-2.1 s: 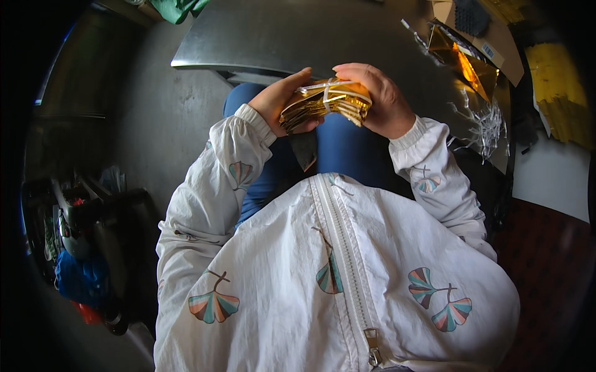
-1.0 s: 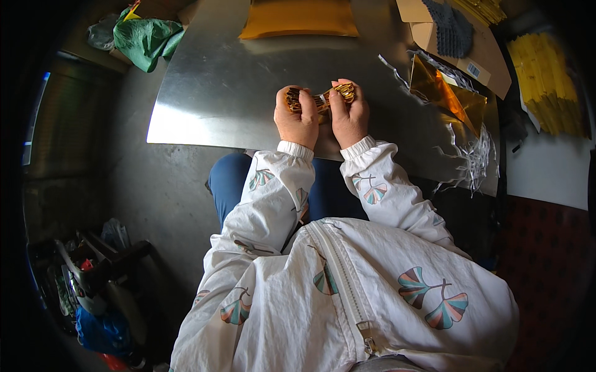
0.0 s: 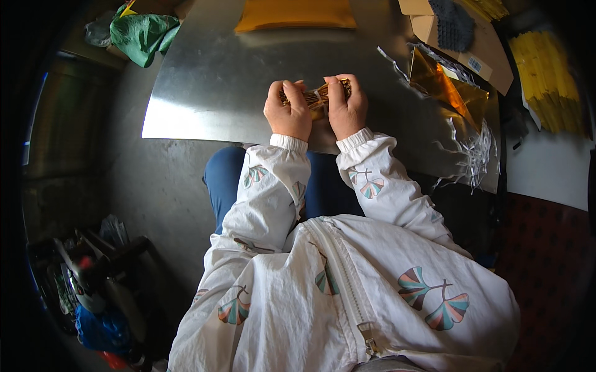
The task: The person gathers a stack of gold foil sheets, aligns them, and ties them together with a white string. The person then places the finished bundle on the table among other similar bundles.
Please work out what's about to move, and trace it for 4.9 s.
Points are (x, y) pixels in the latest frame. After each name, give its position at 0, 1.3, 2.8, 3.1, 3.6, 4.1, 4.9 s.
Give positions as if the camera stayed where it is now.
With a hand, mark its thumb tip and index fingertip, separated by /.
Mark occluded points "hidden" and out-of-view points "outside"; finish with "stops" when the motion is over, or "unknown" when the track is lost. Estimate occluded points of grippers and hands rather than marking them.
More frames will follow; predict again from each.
tied bundle of folded gold foil: (316, 96) (318, 92) (322, 90) (322, 68) (294, 36) outside outside
left hand: (289, 80)/(294, 86) (292, 46)/(296, 76) (290, 67)/(296, 50) (291, 25)/(298, 50) (245, 0)/(257, 11) outside unknown
right hand: (331, 78)/(333, 81) (328, 83)/(324, 76) (334, 64)/(321, 69) (339, 44)/(340, 42) (289, 18)/(307, 13) outside outside

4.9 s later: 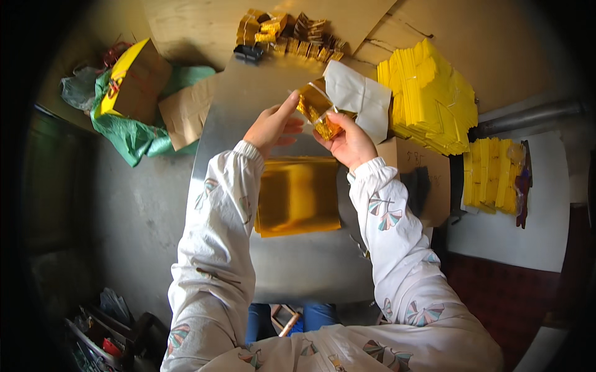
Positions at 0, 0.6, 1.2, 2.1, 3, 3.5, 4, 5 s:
tied bundle of folded gold foil: (321, 109) (304, 102) (308, 98) (331, 69) (353, 59) (349, 58) (346, 61) (341, 52)
left hand: (293, 89)/(297, 112) (287, 85)/(293, 104) (293, 83)/(299, 96) (284, 80)/(285, 85) (250, 145)/(241, 128) unknown
right hand: (330, 117)/(324, 114) (342, 89)/(317, 105) (319, 90)/(314, 94) (333, 86)/(331, 85) (350, 67)/(355, 70) (349, 56)/(350, 61) (345, 64)/(344, 64) (363, 50)/(366, 55)

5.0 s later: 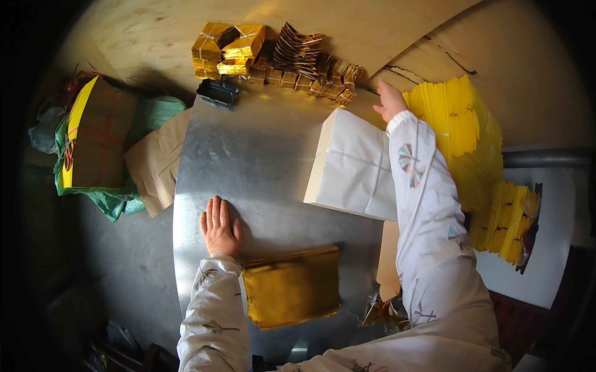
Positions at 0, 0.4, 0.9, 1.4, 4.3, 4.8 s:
left hand: (234, 221)/(221, 200) (235, 217)/(221, 197) (217, 203)/(207, 185) outside unknown
right hand: (379, 80)/(380, 84) (409, 146)/(406, 138) (450, 315)/(440, 293) (430, 362)/(429, 346) (325, 299)/(323, 299) (328, 294)/(327, 296)

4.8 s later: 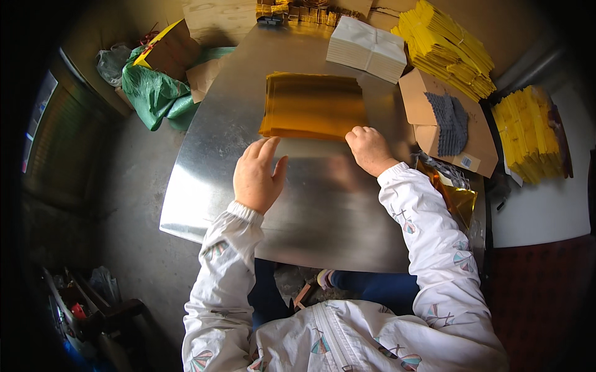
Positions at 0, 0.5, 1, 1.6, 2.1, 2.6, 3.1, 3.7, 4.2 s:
gold foil sheet with white back: (314, 107) (320, 117) (324, 229) (342, 223) (328, 227) (322, 224) (311, 219) stops
left hand: (281, 157)/(277, 137) (301, 141)/(303, 136) (295, 270)/(302, 265) (320, 299)/(350, 260) (292, 261)/(305, 252) (281, 251)/(278, 243) (264, 237)/(258, 242) (262, 236)/(258, 245) (261, 235)/(257, 249)
right hand: (356, 143)/(354, 144) (373, 146)/(374, 146) (368, 275)/(370, 252) (376, 244)/(365, 233) (383, 277)/(389, 258) (377, 221)/(382, 230) (366, 207)/(372, 218) (369, 204)/(372, 214) (366, 202)/(370, 212)

